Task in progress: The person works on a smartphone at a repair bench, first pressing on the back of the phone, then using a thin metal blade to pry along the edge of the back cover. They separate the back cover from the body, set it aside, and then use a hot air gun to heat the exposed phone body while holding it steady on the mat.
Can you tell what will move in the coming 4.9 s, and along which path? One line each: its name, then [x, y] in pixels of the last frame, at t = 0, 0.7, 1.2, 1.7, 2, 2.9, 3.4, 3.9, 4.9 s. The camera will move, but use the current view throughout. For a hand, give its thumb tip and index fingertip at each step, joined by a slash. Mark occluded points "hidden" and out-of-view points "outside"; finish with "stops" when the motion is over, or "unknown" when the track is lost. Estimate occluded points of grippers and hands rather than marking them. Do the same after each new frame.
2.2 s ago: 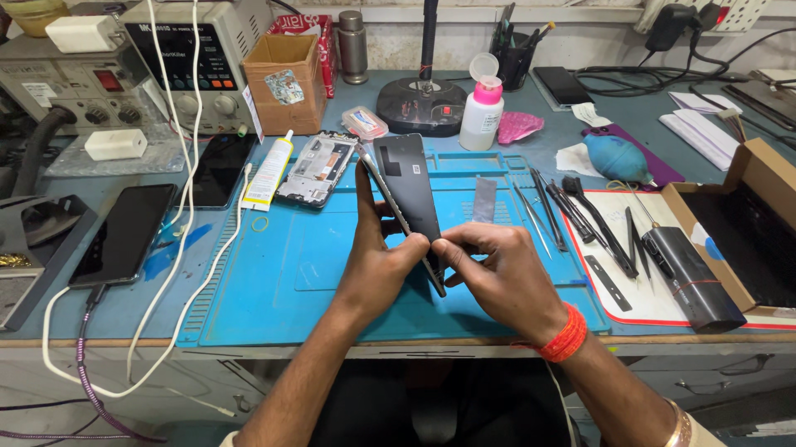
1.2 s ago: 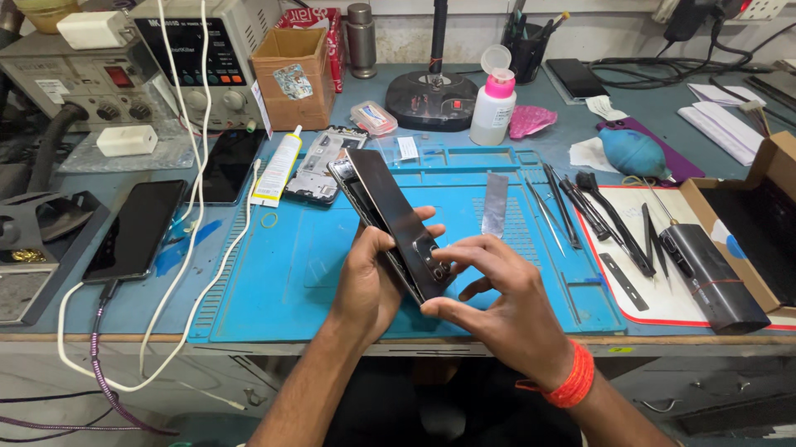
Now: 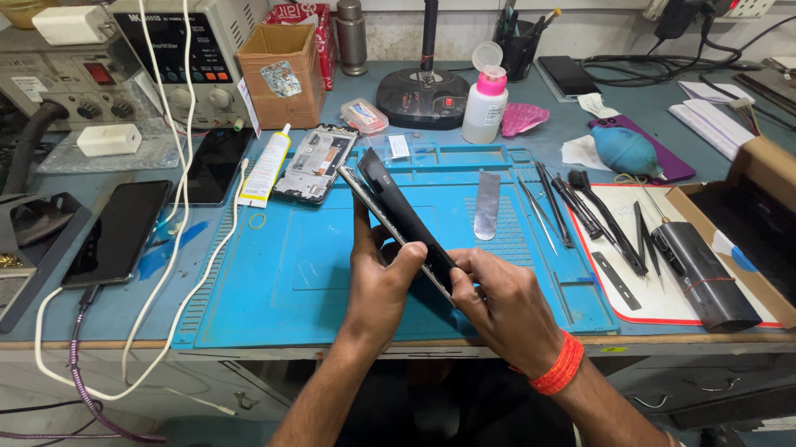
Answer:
smartphone body: [393, 233] [393, 234] [392, 235] [393, 235] [393, 235] [393, 234] [393, 235] [392, 235] [412, 214]
grey phone back cover: [408, 221] [408, 220] [406, 219] [406, 219] [407, 219] [406, 217] [405, 216] [404, 217] [436, 221]
left hand: [420, 248]/[366, 183] [421, 248]/[373, 185] [420, 247]/[370, 185] [420, 247]/[368, 185] [420, 248]/[369, 184] [420, 246]/[367, 183] [420, 247]/[365, 185] [420, 248]/[364, 185] [414, 233]/[433, 176]
right hand: [455, 272]/[447, 259] [458, 270]/[451, 261] [458, 270]/[451, 259] [458, 268]/[453, 259] [458, 267]/[453, 259] [458, 266]/[455, 262] [458, 265]/[455, 260] [459, 264]/[455, 259] [467, 211]/[474, 134]

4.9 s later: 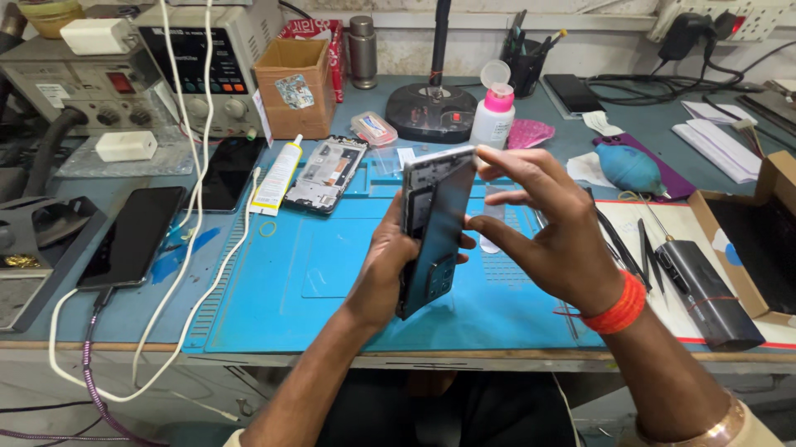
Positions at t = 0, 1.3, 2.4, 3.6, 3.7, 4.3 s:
smartphone body: [419, 226] [444, 234] [446, 236] [441, 243] [433, 244] [398, 228]
grey phone back cover: [443, 233] [478, 281] [483, 291] [452, 269] [450, 266] [444, 222]
left hand: [421, 245]/[441, 189] [457, 252]/[470, 232] [460, 245]/[478, 230] [452, 250]/[476, 220] [448, 252]/[475, 217] [433, 228]/[414, 210]
right hand: [474, 225]/[483, 150] [520, 271]/[513, 257] [539, 300]/[493, 228] [505, 254]/[498, 232] [492, 234]/[492, 215] [440, 320]/[446, 286]

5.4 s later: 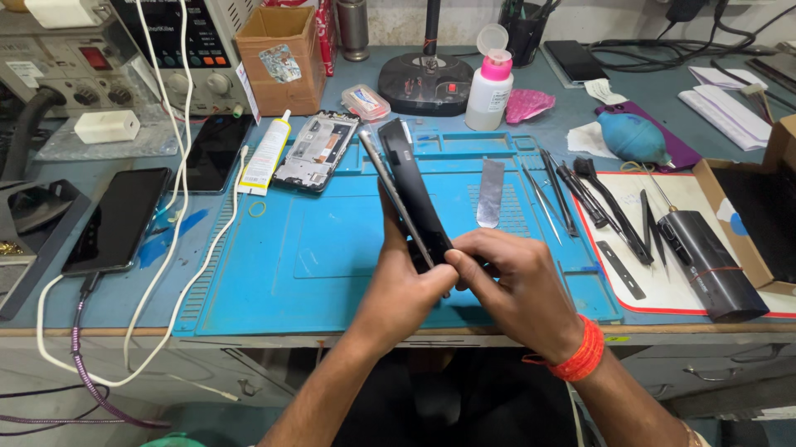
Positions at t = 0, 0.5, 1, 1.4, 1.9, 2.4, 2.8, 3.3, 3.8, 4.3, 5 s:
smartphone body: [396, 204] [379, 216] [369, 212] [371, 209] [374, 211] [373, 209] [376, 206] [374, 205] [374, 205] [374, 207] [369, 214]
grey phone back cover: [415, 196] [395, 203] [384, 205] [389, 202] [390, 203] [391, 202] [392, 199] [391, 199] [391, 201] [390, 203] [386, 207]
thin metal pry blade: [490, 194] [486, 186] [479, 198] [535, 281] [497, 303] [501, 305] [491, 299] [485, 300] [480, 299] [478, 299] [538, 224]
left hand: [449, 267]/[399, 187] [397, 231]/[428, 225] [405, 229]/[391, 203] [420, 231]/[385, 194] [422, 233]/[381, 192] [422, 234]/[383, 193] [427, 236]/[369, 188] [423, 233]/[370, 189] [423, 233]/[379, 187] [421, 233]/[381, 190] [396, 235]/[401, 206]
right hand: [456, 259]/[456, 254] [473, 206]/[515, 201] [481, 207]/[502, 203] [481, 263]/[488, 242] [453, 273]/[457, 256] [454, 274]/[463, 257] [450, 277]/[449, 253] [449, 276]/[445, 254] [446, 279]/[442, 258] [445, 278]/[440, 259] [503, 245]/[494, 251]

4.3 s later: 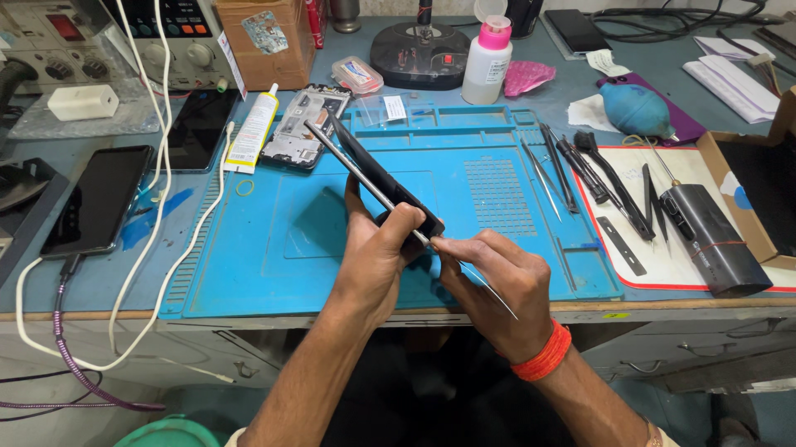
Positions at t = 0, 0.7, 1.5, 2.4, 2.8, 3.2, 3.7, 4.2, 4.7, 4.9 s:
smartphone body: [368, 185] [362, 191] [373, 185] [383, 184] [383, 186] [379, 187] [376, 193] [381, 196] [386, 195] [393, 194]
grey phone back cover: [384, 180] [380, 184] [388, 178] [401, 172] [401, 174] [408, 168] [421, 159] [441, 150] [453, 165] [472, 163]
thin metal pry blade: [476, 276] [540, 194] [431, 188] stops
left hand: [416, 211]/[375, 167] [391, 213]/[395, 184] [420, 218]/[375, 164] [431, 218]/[371, 160] [431, 219]/[369, 158] [427, 221]/[374, 156] [409, 231]/[393, 175] [396, 210]/[386, 175] [407, 214]/[396, 177] [413, 212]/[407, 177]
right hand: [441, 257]/[437, 237] [501, 221]/[492, 228] [437, 234]/[440, 214] [448, 224]/[454, 223] [450, 221]/[458, 223] [456, 213]/[461, 219] [474, 203]/[473, 218] [508, 189]/[499, 201] [502, 193]/[482, 176] [496, 186]/[477, 181]

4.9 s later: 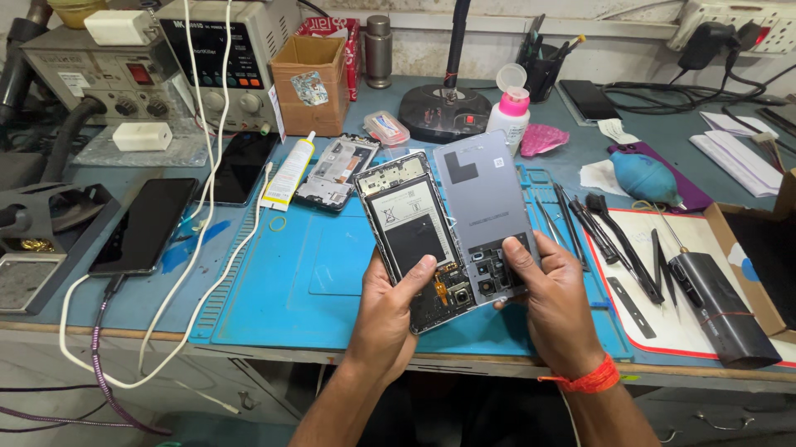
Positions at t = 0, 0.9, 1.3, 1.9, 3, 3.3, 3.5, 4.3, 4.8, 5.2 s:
smartphone body: [414, 241] [417, 247] [450, 241] [372, 271] [414, 297] [414, 297] [414, 297] [414, 297] [387, 244] [425, 221]
grey phone back cover: [488, 216] [621, 186] [623, 182] [625, 196] [573, 210] [592, 208] [584, 212] [398, 143] [404, 207] [431, 301]
thin metal pry blade: [456, 244] [456, 244] [456, 244] [456, 244] [472, 255] [470, 239] [464, 177] [459, 172] stops
left hand: [430, 258]/[426, 225] [416, 235]/[428, 223] [443, 228]/[455, 222] [383, 279]/[401, 245] [467, 254]/[477, 209] [461, 195]/[471, 179] [446, 165]/[448, 154] [357, 145]/[329, 129] [346, 196]/[339, 150] [402, 283]/[393, 256]
right hand: [510, 240]/[491, 233] [627, 225]/[605, 216] [630, 221]/[606, 216] [634, 234]/[614, 216] [600, 240]/[574, 221] [615, 242]/[589, 229] [602, 240]/[578, 234] [446, 333]/[448, 259] [439, 264]/[439, 226] [630, 264]/[665, 227]

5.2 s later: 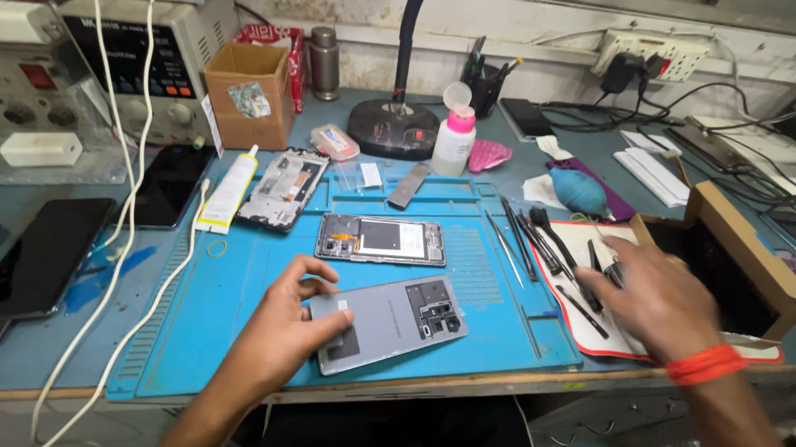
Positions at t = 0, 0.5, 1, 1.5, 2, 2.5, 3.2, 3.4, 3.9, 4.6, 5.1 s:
grey phone back cover: [389, 323] [402, 331] [381, 366] [382, 367] [382, 368] [382, 370] [381, 369] [381, 362] [235, 320] [213, 331] [213, 331]
black handheld tool with thin metal rod: [632, 296] [681, 299] outside [577, 439] outside outside [576, 445] outside [557, 419] [538, 439] [523, 433]
left hand: [358, 306]/[348, 278] [411, 311]/[413, 280] [405, 336]/[425, 321] [405, 338]/[424, 326] [405, 337]/[426, 327] [403, 336]/[423, 324] [401, 335]/[417, 326] [395, 329]/[412, 319] [268, 288]/[279, 263] [374, 399]/[366, 400] [366, 381]/[360, 379]
right hand: [574, 273]/[602, 237] [667, 259]/[662, 238] outside/[543, 406] outside/[548, 394] outside/[548, 405] outside/[543, 420] outside/[547, 397] outside/[544, 404] [539, 438]/[520, 375] outside/[496, 386] outside/[491, 374]

